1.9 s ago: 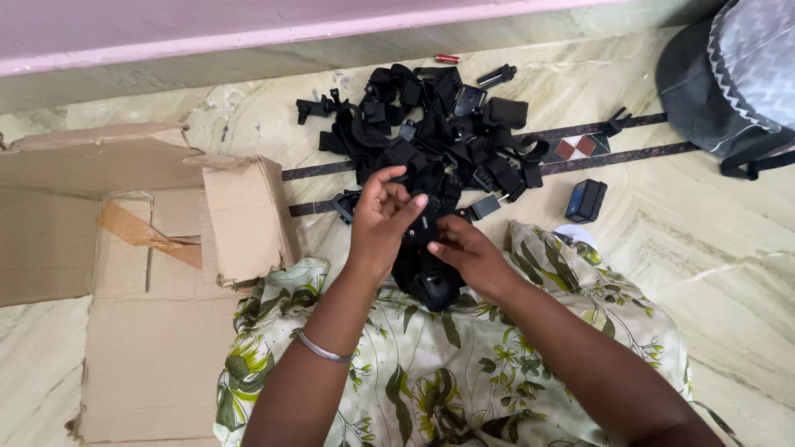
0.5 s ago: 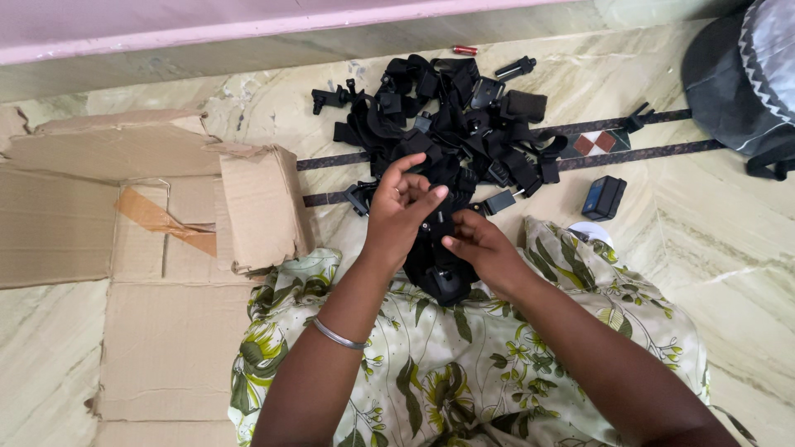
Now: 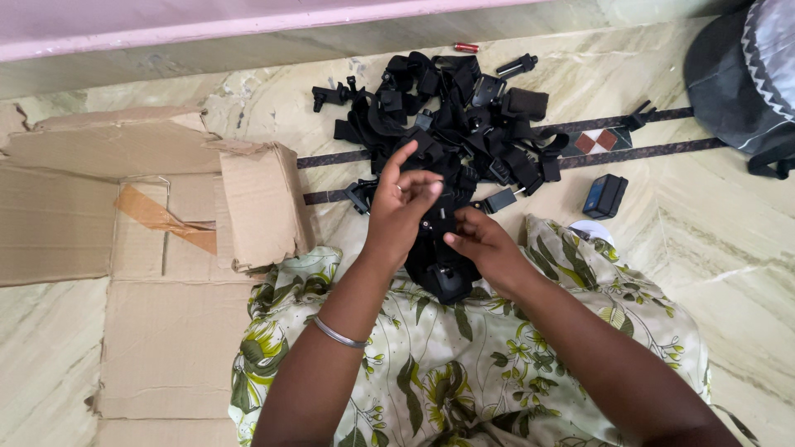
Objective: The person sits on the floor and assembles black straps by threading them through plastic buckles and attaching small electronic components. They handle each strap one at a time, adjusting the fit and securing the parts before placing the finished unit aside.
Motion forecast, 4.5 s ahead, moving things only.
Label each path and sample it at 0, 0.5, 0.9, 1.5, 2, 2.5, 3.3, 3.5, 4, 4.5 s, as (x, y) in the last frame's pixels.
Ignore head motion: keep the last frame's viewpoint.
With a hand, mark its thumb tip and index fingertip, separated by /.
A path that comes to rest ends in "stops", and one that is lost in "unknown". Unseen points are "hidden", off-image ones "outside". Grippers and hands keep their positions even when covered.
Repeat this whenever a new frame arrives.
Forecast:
black phone clamp mount with strap: (440, 235) (448, 223) (447, 221) (451, 220) (455, 214) (450, 219) (480, 237) (478, 236) (477, 235) (458, 271)
left hand: (438, 187)/(417, 145) (307, 210)/(277, 186) (358, 244)/(324, 218) (368, 271)/(305, 234) (447, 290)/(381, 234) (456, 254)/(452, 237) (471, 265)/(455, 277) (468, 264)/(452, 278) (465, 264)/(451, 274) (441, 247)/(427, 253)
right hand: (447, 238)/(445, 222) (455, 232)/(455, 218) (450, 229)/(455, 223) (456, 228)/(455, 216) (460, 219)/(464, 209) (472, 221)/(474, 202) (502, 190)/(505, 182) (521, 172)/(511, 170) (520, 190)/(518, 160) (512, 179)/(508, 181)

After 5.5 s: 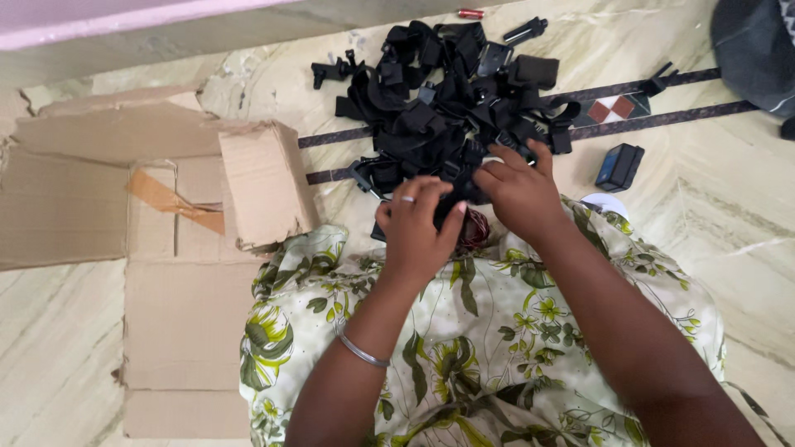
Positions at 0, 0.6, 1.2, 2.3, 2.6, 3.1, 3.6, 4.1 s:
black phone clamp mount with strap: (457, 194) (458, 204) (479, 206) stops
left hand: (460, 210)/(448, 189) (481, 231)/(471, 220) (485, 245)/(460, 231) (484, 248)/(456, 235) (480, 248)/(456, 235) stops
right hand: (496, 185)/(484, 184) (479, 201)/(456, 171) (505, 160)/(506, 157) (514, 169)/(509, 145) (521, 172)/(515, 141) (512, 169)/(503, 144) (504, 166)/(496, 144) (509, 171)/(492, 146)

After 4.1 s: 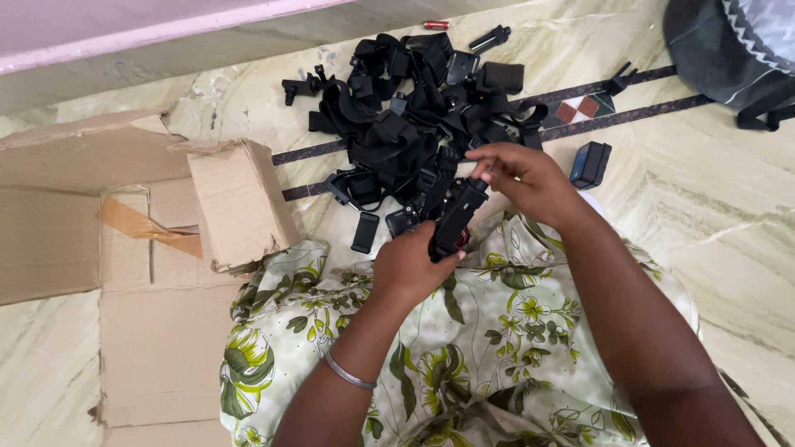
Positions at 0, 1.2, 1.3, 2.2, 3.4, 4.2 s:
black phone clamp mount with strap: (456, 220) (454, 218) (453, 220) (454, 221) (457, 224) (467, 237)
left hand: (463, 255)/(434, 244) (461, 253)/(434, 242) (461, 253)/(434, 242) (462, 255)/(432, 244) (462, 258)/(435, 246) (483, 272)/(460, 252)
right hand: (486, 179)/(468, 156) (482, 178)/(474, 154) (482, 188)/(470, 161) (478, 185)/(475, 169) (483, 194)/(475, 183) (484, 193)/(488, 192)

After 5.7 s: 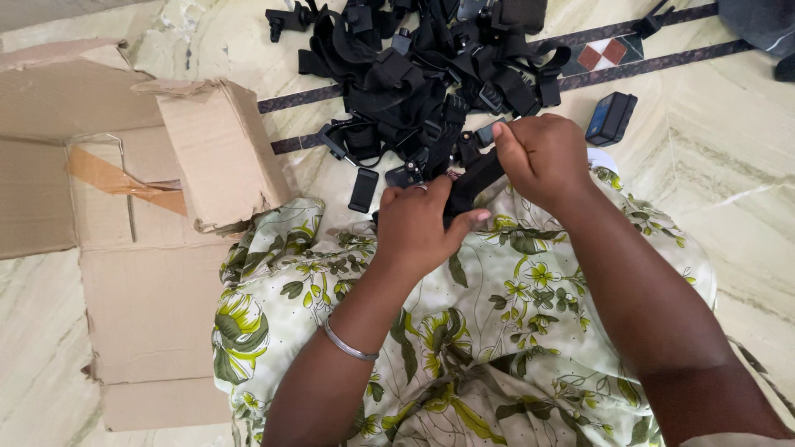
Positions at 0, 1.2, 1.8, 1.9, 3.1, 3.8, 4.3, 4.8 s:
black phone clamp mount with strap: (472, 184) (404, 151) (410, 146) (415, 148) (493, 247) (438, 187) (437, 182) (431, 170)
left hand: (485, 216)/(448, 185) (416, 170)/(433, 164) (410, 170)/(428, 159) (412, 161)/(435, 168) (471, 236)/(455, 214) (460, 198)/(448, 185) (459, 198)/(455, 188) (447, 188)/(450, 181)
right hand: (494, 127)/(512, 152) (478, 160)/(459, 174) (453, 209)/(450, 178) (453, 204)/(454, 183) (444, 168)/(440, 206) (463, 166)/(463, 203) (467, 167)/(477, 198) (469, 168)/(477, 198)

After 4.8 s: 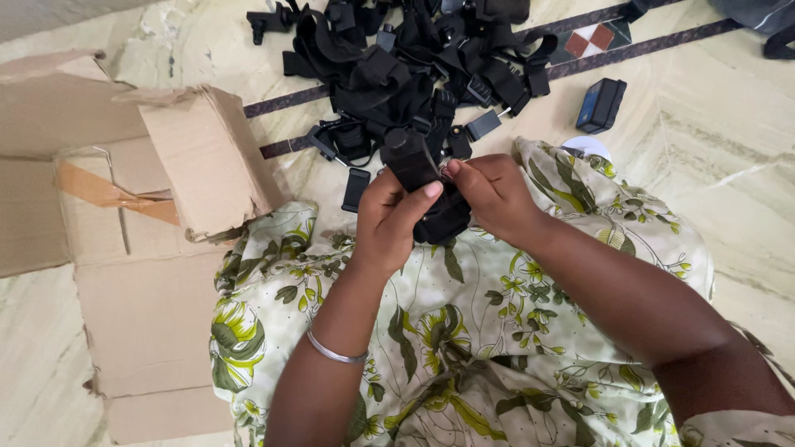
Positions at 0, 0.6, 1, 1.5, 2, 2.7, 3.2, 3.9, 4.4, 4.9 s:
black phone clamp mount with strap: (416, 170) (430, 204) (413, 184) (385, 166) (380, 162) stops
left hand: (432, 188)/(435, 181) (422, 182)/(447, 186) (404, 176)/(430, 179) (394, 175)/(407, 163) (391, 174)/(402, 167) (397, 178)/(403, 166) stops
right hand: (454, 166)/(464, 196) (437, 233)/(465, 225) (427, 229)/(439, 208) (432, 228)/(435, 189) (443, 218)/(432, 191) (442, 197)/(438, 198) (441, 208)/(443, 210) (441, 195)/(439, 184) (440, 189)/(439, 196) (449, 217)/(439, 190)

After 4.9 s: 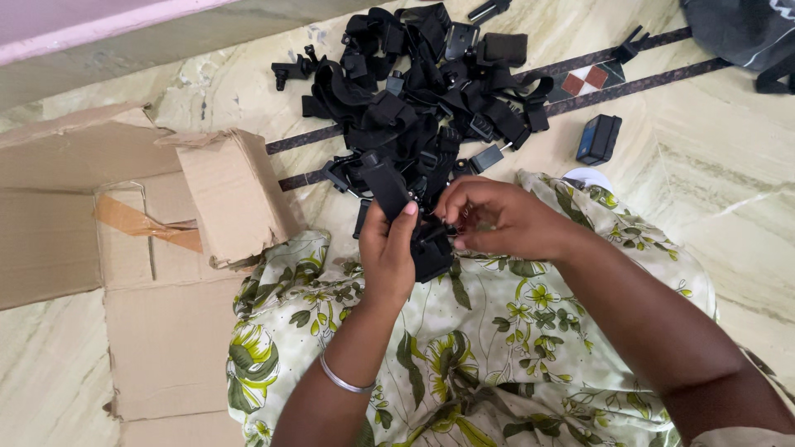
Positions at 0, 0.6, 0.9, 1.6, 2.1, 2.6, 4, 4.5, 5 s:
left hand: (410, 205)/(413, 198) (413, 203)/(415, 198) (405, 199)/(412, 196) (409, 202)/(416, 195) (411, 201)/(417, 195) (409, 203)/(414, 194) (411, 202)/(415, 187) (422, 208)/(419, 189) (430, 206)/(417, 211)
right hand: (457, 247)/(447, 222) (456, 219)/(453, 224) (466, 235)/(465, 227) (450, 224)/(451, 221) (452, 227)/(450, 222) (460, 214)/(461, 202) (444, 252)/(433, 207) (430, 239)/(436, 201) (432, 240)/(438, 201)

